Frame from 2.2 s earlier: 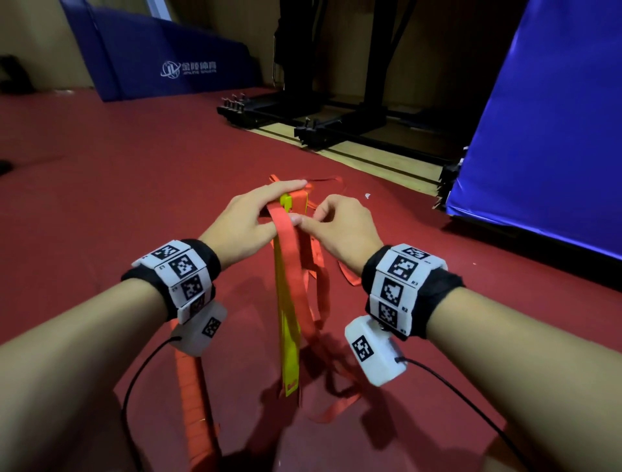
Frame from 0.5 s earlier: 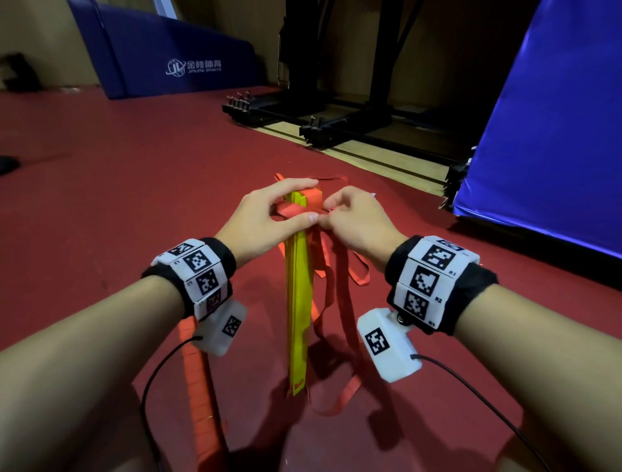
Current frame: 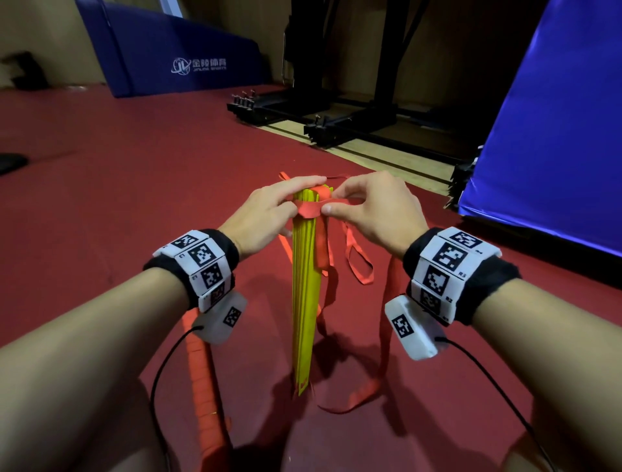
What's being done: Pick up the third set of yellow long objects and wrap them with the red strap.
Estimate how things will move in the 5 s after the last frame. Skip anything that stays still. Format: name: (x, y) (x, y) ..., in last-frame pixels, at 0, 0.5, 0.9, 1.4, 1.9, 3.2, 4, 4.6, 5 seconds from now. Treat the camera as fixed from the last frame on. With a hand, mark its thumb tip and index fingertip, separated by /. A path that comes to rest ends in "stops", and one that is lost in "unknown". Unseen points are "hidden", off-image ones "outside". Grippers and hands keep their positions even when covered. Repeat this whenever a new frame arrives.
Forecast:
red strap: (322, 238) (320, 210) (326, 210) (325, 215) (323, 221) (315, 215) (299, 218) (300, 221) (313, 217)
left hand: (292, 211)/(329, 181) (322, 231)/(331, 181) (338, 226)/(338, 187) (325, 225)/(331, 187) (339, 235)/(344, 193) (323, 230)/(337, 186) (307, 234)/(311, 165) (311, 238)/(306, 161) (315, 245)/(323, 188)
right hand: (320, 203)/(330, 201) (337, 202)/(336, 198) (340, 203)/(338, 207) (336, 220)/(342, 224) (322, 234)/(334, 244) (322, 207)/(330, 194) (311, 213)/(313, 178) (312, 219)/(309, 185) (312, 223)/(319, 226)

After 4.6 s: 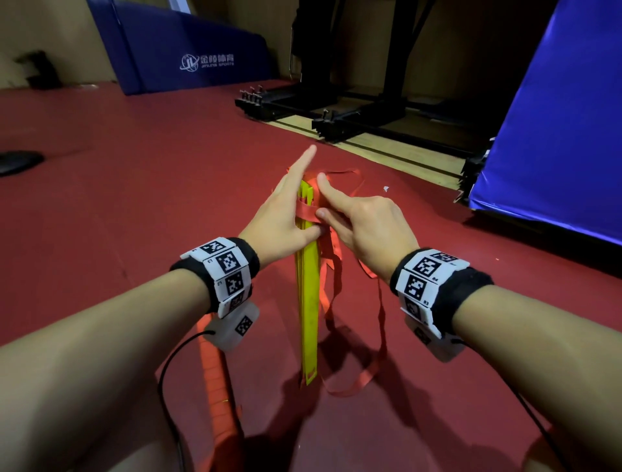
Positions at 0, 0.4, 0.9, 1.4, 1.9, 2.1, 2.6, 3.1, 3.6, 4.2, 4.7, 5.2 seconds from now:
bundle of yellow slats: (309, 290) (312, 290) (310, 288) (310, 286) (311, 286) (309, 285) (318, 283) (324, 283) (317, 281) (320, 281) (323, 279) (328, 278)
red strap: (310, 212) (323, 208) (327, 211) (321, 212) (323, 205) (320, 204) (323, 203) (334, 194) (320, 204) (328, 196) (326, 192) (340, 210)
left hand: (321, 228)/(317, 152) (325, 235)/(333, 179) (314, 187)/(321, 167) (312, 186)/(325, 172) (310, 186)/(327, 173) (314, 181)/(329, 171) (325, 188)/(321, 171) (337, 193)/(334, 173) (319, 222)/(328, 174) (333, 204)/(336, 176) (328, 198)/(329, 174) (343, 195)/(335, 186)
right hand: (322, 209)/(319, 176) (322, 214)/(329, 217) (317, 216)/(324, 207) (323, 218)/(320, 197) (324, 207)/(316, 205) (323, 203)/(313, 202) (333, 200)/(337, 212) (345, 206)/(344, 202) (337, 204)/(332, 199) (342, 208)/(338, 195) (332, 200)/(345, 199) (343, 214)/(340, 203)

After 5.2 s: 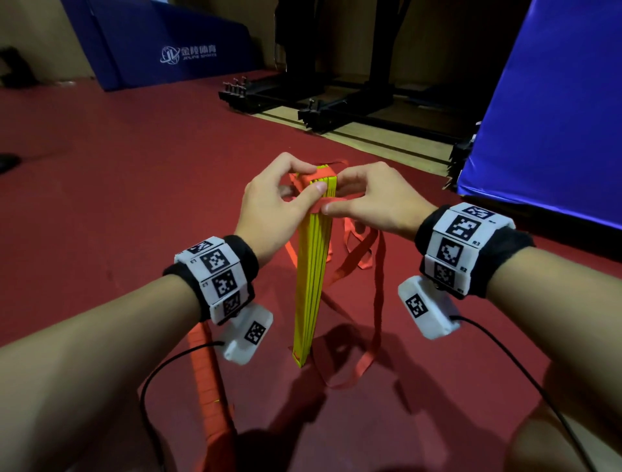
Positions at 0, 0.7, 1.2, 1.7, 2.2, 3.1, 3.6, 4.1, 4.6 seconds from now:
red strap: (320, 202) (316, 206) (304, 203) (297, 204) (304, 205) (312, 202) (309, 197) stops
left hand: (321, 186)/(313, 177) (320, 187)/(305, 174) (302, 179)/(292, 170) (300, 177)/(292, 171) (305, 180)/(302, 176) (306, 201)/(307, 170) (315, 202)/(311, 169) (316, 201)/(310, 171) (321, 201)/(314, 171)
right hand: (322, 207)/(319, 194) (332, 205)/(327, 204) (321, 199)/(316, 189) (308, 204)/(333, 209) (311, 201)/(309, 183) (322, 203)/(316, 186) (317, 197)/(316, 184) (323, 199)/(332, 207) (318, 193)/(331, 208)

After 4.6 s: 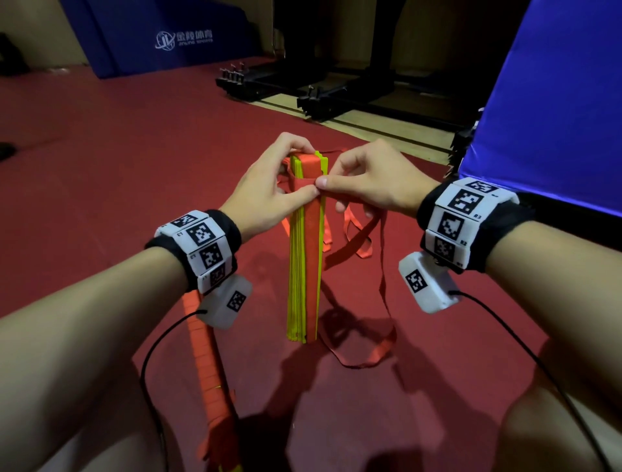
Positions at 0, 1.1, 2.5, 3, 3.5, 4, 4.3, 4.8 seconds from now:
red strap: (308, 184) (308, 186) (308, 173) (309, 190) (314, 191) (317, 193) (317, 194) (308, 193)
left hand: (321, 187)/(314, 156) (327, 202)/(319, 150) (316, 203)/(297, 124) (325, 206)/(312, 146) (321, 210)/(318, 149) (295, 189)/(324, 148) (329, 213)/(324, 146) (310, 218)/(315, 134)
right hand: (318, 178)/(331, 193) (324, 189)/(321, 168) (291, 181)/(318, 167) (331, 200)/(332, 201) (326, 203)/(313, 190) (333, 200)/(346, 211) (335, 198)/(355, 209) (325, 207)/(323, 190)

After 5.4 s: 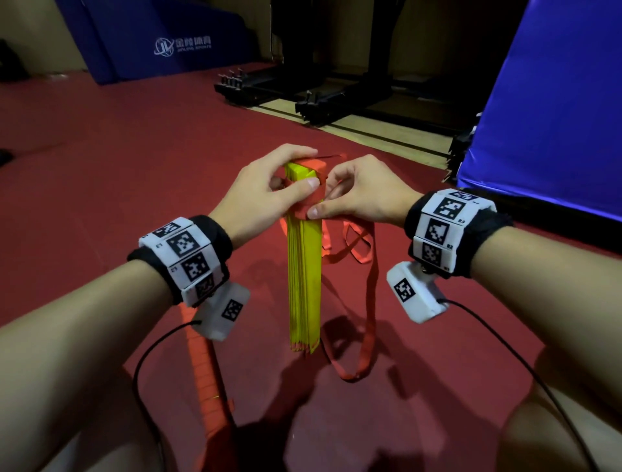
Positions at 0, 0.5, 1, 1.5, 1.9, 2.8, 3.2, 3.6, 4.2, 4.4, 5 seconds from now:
left hand: (314, 181)/(319, 158) (301, 177)/(312, 164) (305, 167)/(316, 159) (310, 184)/(316, 164) (293, 184)/(322, 156) (312, 166)/(320, 160) (305, 165)/(320, 161) (292, 160)/(303, 142) (316, 199)/(310, 155) (314, 201)/(316, 157) (316, 205)/(324, 157)
right hand: (309, 215)/(328, 203) (302, 212)/(323, 203) (301, 208)/(328, 203) (297, 209)/(327, 209) (294, 214)/(325, 211) (312, 218)/(329, 209) (325, 206)/(328, 205) (316, 204)/(305, 190) (320, 221)/(323, 201) (327, 213)/(331, 207) (330, 216)/(334, 203)

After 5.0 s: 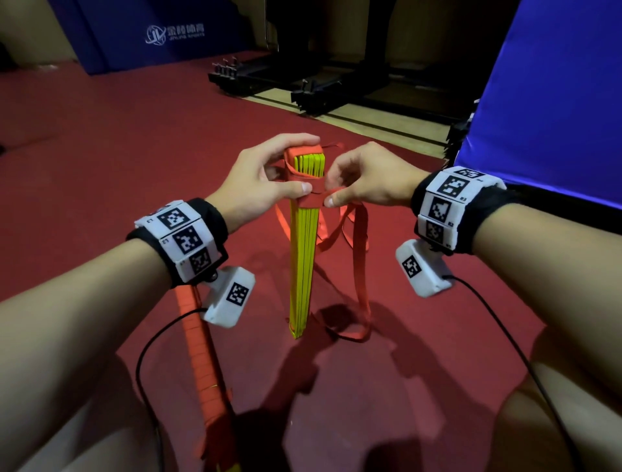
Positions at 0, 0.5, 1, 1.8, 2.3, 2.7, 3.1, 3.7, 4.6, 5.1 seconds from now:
bundle of yellow slats: (303, 249) (299, 241) (299, 239) (292, 242) (298, 246) (297, 251) (304, 250) (313, 249) (310, 245) (305, 246)
red strap: (311, 195) (307, 187) (300, 197) (294, 199) (298, 205) (293, 203) (302, 200) (310, 197) (308, 191) (300, 189)
left hand: (309, 192)/(316, 143) (320, 187)/(297, 128) (298, 192)/(296, 149) (310, 162)/(297, 148) (305, 178)/(312, 174) (308, 167)/(303, 137) (316, 161)/(304, 165) (334, 174)/(313, 178) (312, 172)/(310, 173) (305, 170)/(300, 178)
right hand: (324, 204)/(328, 190) (305, 209)/(326, 199) (311, 211)/(302, 193) (289, 217)/(307, 206) (291, 223)/(312, 218) (299, 223)/(317, 215) (308, 218)/(320, 214) (317, 208)/(334, 202) (325, 202)/(327, 187) (312, 196)/(324, 197)

